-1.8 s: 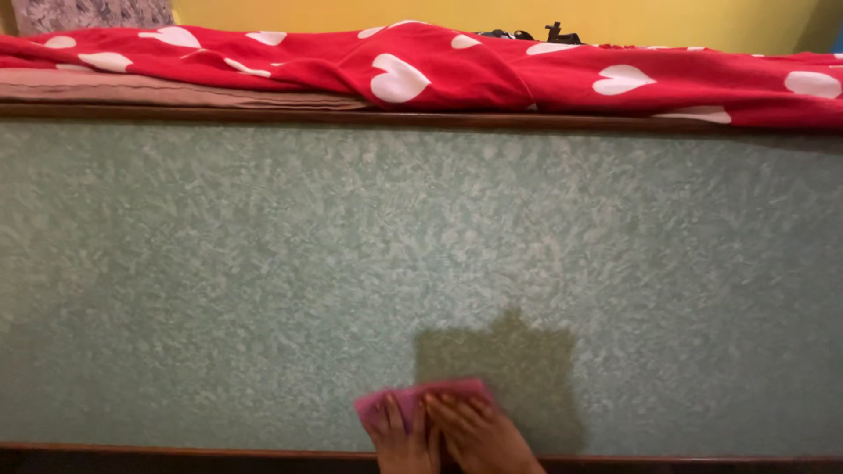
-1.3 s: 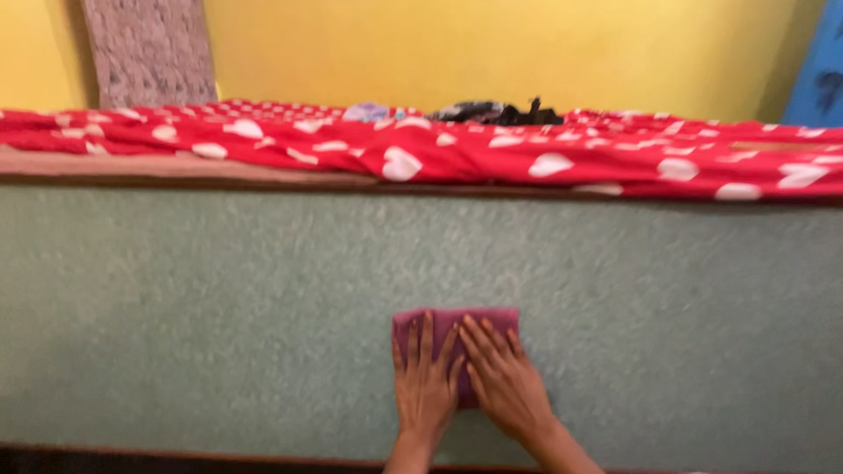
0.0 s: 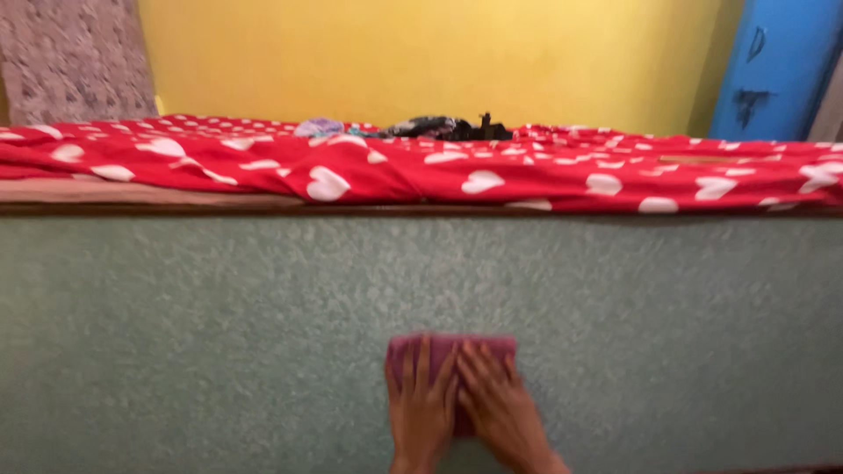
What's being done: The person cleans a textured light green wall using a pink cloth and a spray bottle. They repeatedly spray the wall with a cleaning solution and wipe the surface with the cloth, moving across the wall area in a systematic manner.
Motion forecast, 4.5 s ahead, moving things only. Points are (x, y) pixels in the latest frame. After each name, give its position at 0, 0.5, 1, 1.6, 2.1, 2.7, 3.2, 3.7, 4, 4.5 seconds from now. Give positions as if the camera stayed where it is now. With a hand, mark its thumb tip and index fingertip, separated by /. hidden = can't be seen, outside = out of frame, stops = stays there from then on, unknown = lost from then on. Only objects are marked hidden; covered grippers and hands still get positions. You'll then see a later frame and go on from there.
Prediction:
pink cloth: (452, 382) (465, 330) (475, 469) (455, 295) (447, 428) (424, 315) (403, 459) (393, 344) (333, 273) (243, 355)
left hand: (456, 381)/(451, 349) (470, 330)/(461, 297) outside/(468, 444) (459, 292)/(447, 255) (452, 431)/(443, 403) (430, 315)/(417, 280) (408, 457)/(393, 428) (395, 341)/(376, 313) (334, 271)/(308, 237) (243, 357)/(209, 325)
right hand: (467, 397)/(463, 361) (480, 334)/(473, 303) outside/(480, 455) (469, 302)/(463, 266) (459, 437)/(451, 408) (438, 327)/(430, 287) (411, 465)/(403, 432) (408, 352)/(394, 316) (343, 280)/(320, 236) (254, 365)/(228, 327)

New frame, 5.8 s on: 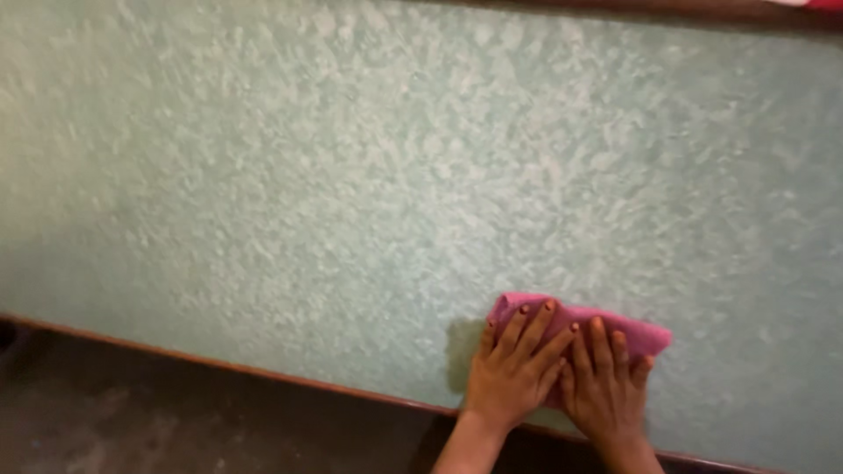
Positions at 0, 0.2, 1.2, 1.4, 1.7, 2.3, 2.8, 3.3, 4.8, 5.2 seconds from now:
pink cloth: (574, 350) (551, 356) (564, 381) (571, 380) (461, 378) (416, 376) (597, 359) (395, 329) (471, 142) (706, 167)
left hand: (561, 358)/(569, 324) (534, 367)/(539, 333) (551, 387)/(562, 352) (558, 392)/(570, 354) (454, 389)/(457, 349) (418, 387)/(410, 343) (585, 373)/(593, 327) (398, 349)/(387, 298) (469, 205)/(446, 116) (661, 240)/(671, 146)
right hand: (565, 363)/(578, 328) (535, 369)/(547, 333) (567, 421)/(579, 362) (578, 416)/(582, 368) (470, 408)/(468, 357) (440, 399)/(422, 356) (598, 388)/(605, 331) (401, 363)/(399, 306) (475, 196)/(487, 92) (682, 245)/(725, 182)

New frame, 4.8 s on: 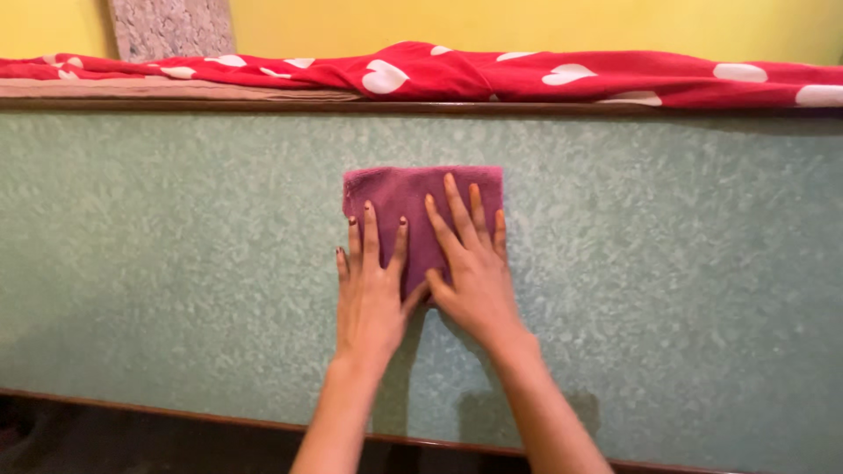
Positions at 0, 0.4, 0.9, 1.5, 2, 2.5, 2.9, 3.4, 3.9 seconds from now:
pink cloth: (423, 232) (591, 233) (469, 205) (453, 275) (530, 302) (361, 361) (549, 369) (481, 393) (397, 430)
left hand: (429, 279)/(402, 215) (577, 289)/(564, 221) (463, 261)/(424, 198) (453, 325)/(414, 247) (513, 352)/(517, 264) (372, 409)/(341, 326) (539, 420)/(536, 338) (470, 428)/(467, 361) outside/(385, 406)
right hand: (432, 271)/(428, 198) (591, 291)/(607, 242) (472, 259)/(484, 206) (476, 335)/(479, 280) (517, 362)/(529, 271) (374, 416)/(361, 344) (555, 423)/(551, 347) (482, 439)/(479, 382) (432, 459)/(398, 416)

